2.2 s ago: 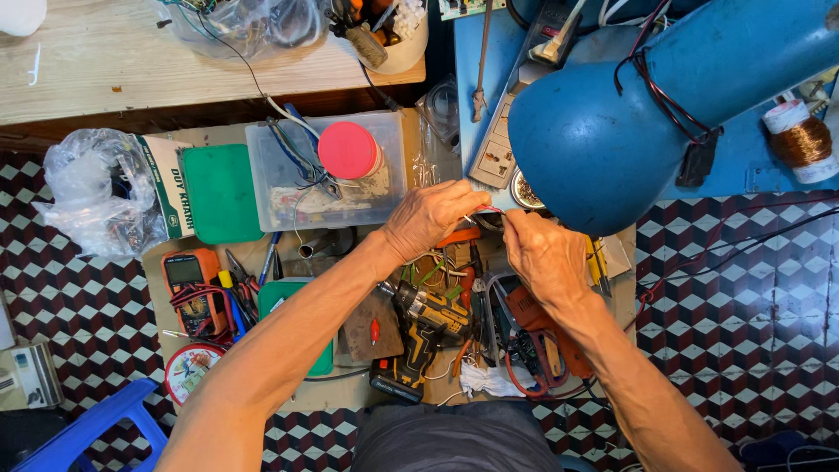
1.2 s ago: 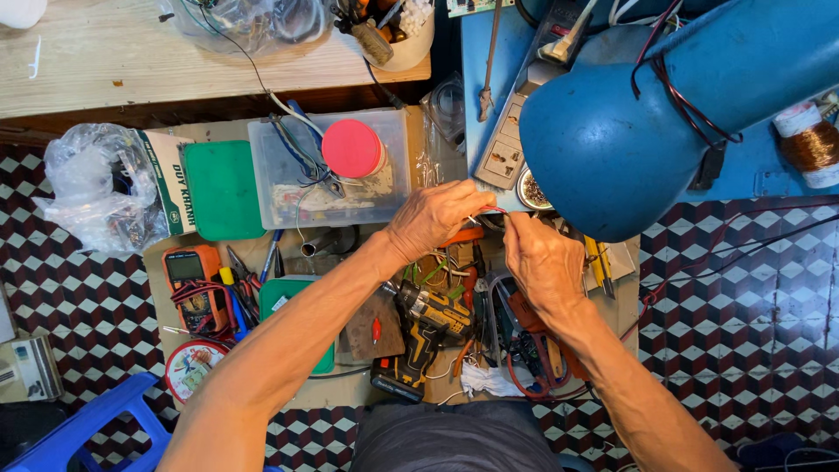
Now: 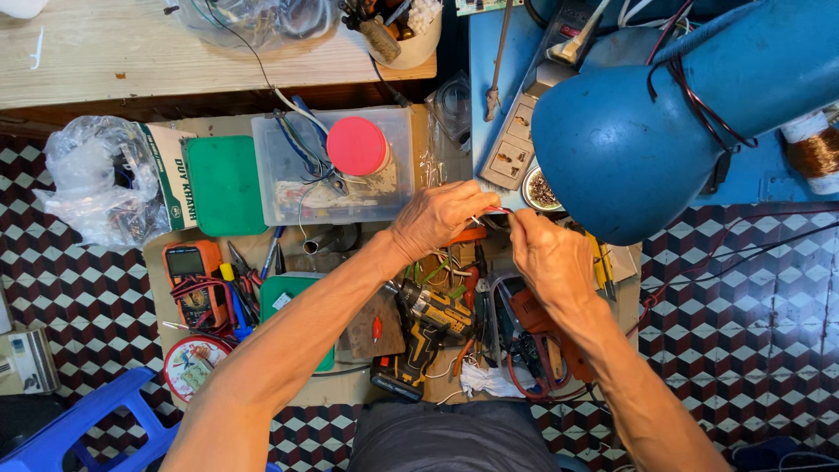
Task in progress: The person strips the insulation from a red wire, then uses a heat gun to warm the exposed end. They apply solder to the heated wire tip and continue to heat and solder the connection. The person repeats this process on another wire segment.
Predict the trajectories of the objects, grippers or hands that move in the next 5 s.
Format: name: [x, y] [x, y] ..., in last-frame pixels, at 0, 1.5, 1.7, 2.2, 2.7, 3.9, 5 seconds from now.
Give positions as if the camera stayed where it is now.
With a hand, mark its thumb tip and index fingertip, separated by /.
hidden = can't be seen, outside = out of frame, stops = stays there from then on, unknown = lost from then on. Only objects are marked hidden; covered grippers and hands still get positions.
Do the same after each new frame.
orange soldering gun: [540, 321] [540, 321] [540, 321] [540, 321] [540, 321] [676, 439] [667, 283]
short red wire: [496, 211] [492, 211] [493, 209] [490, 212] [479, 208] [500, 199] [489, 190]
utility knife with dark handle: [497, 222] [497, 220] [497, 218] [493, 223] [527, 270] [523, 330] [523, 330]
left hand: [481, 211]/[493, 196] [480, 210]/[492, 194] [479, 210]/[491, 195] [479, 211]/[492, 196] [474, 210]/[487, 196] [499, 203]/[501, 193] [497, 194]/[496, 182]
right hand: [511, 219]/[517, 225] [512, 224]/[518, 222] [511, 221]/[519, 223] [510, 224]/[516, 226] [533, 281]/[530, 279] [605, 387]/[607, 345] [579, 275]/[584, 265]

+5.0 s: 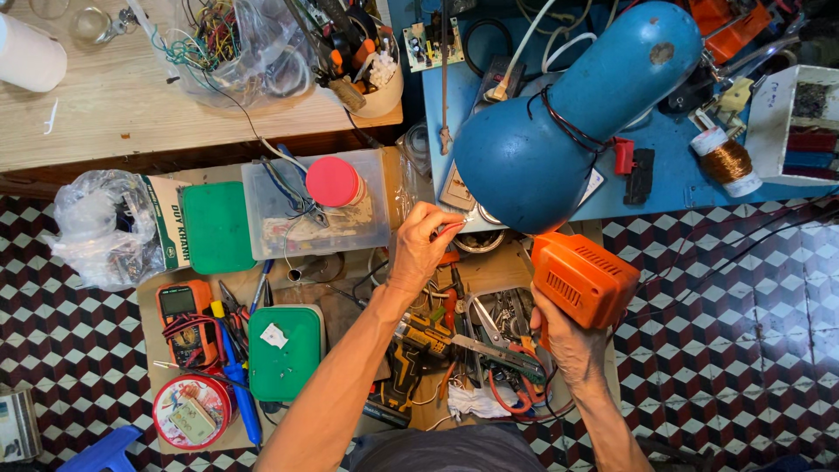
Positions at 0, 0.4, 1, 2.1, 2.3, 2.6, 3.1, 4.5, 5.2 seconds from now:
orange soldering gun: [579, 282] [577, 280] [575, 283] [539, 307] [557, 305] [571, 294] [578, 292] [571, 286] [572, 283]
right hand: [535, 293]/[540, 285] [532, 293]/[534, 286] [534, 295]/[536, 292] [527, 310]/[531, 301] [534, 318]/[536, 305] [531, 297]/[532, 293] [539, 290]/[534, 282] [529, 285]/[525, 293] [526, 283]/[523, 294]

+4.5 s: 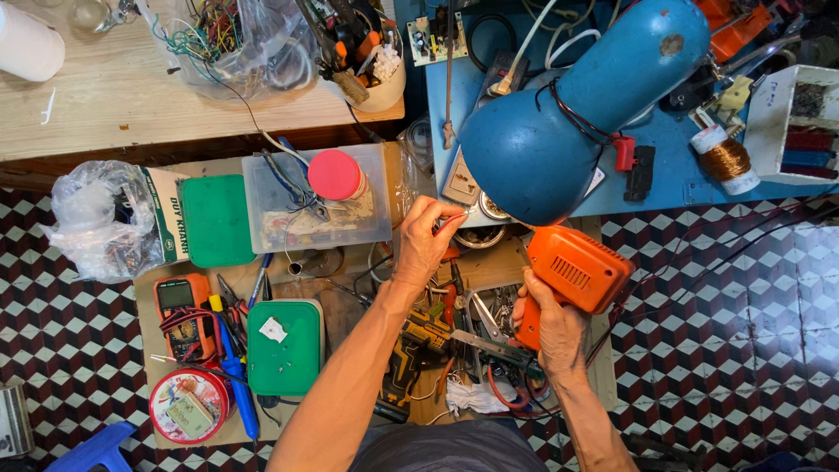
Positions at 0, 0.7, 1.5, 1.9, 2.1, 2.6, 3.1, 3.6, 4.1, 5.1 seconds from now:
orange soldering gun: [573, 273] [572, 270] [575, 277] [592, 277] [591, 277] [586, 272] [584, 270] [581, 269] [581, 267] [593, 279]
right hand: [529, 277]/[525, 284] [526, 275]/[522, 286] [529, 284]/[526, 288] [545, 282]/[542, 279] [545, 281]/[540, 281] [541, 276]/[535, 285] [539, 274]/[532, 286] [535, 274]/[532, 277] [537, 272]/[534, 269] [548, 285]/[540, 290]

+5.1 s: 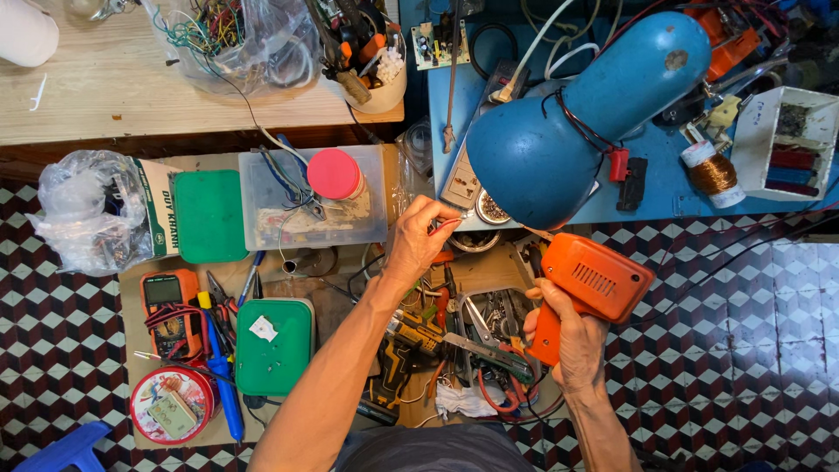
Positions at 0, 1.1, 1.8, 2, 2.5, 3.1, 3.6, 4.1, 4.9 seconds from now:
orange soldering gun: [590, 282] [586, 279] [561, 273] [558, 272] stops
right hand: [547, 287]/[538, 292] [544, 286]/[535, 281] [522, 286]/[514, 284] [520, 284]/[512, 285] stops

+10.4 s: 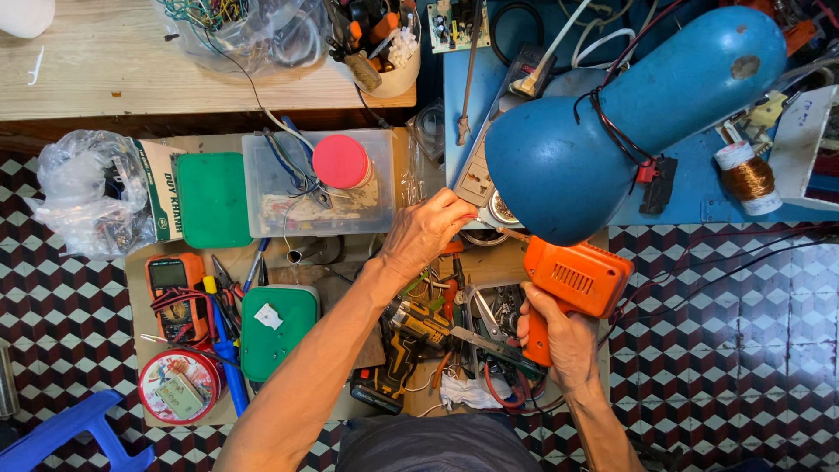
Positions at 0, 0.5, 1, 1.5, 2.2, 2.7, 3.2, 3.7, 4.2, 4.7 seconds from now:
orange soldering gun: [573, 281] [570, 278] [569, 277] [570, 278] [597, 293] [605, 309] [628, 330] [597, 420] outside [671, 467]
short red wire: [471, 216] [470, 217] [470, 217] [470, 217] [471, 216] [398, 251] [397, 279] [374, 284] [383, 294] [427, 282]
right hand: [529, 289]/[524, 303] [530, 290]/[525, 291] [529, 288]/[524, 292] [530, 289]/[524, 291] [554, 299]/[546, 292] [559, 316]/[551, 303] [578, 331]/[564, 327] [556, 416]/[568, 397] outside [635, 462]/[666, 455]

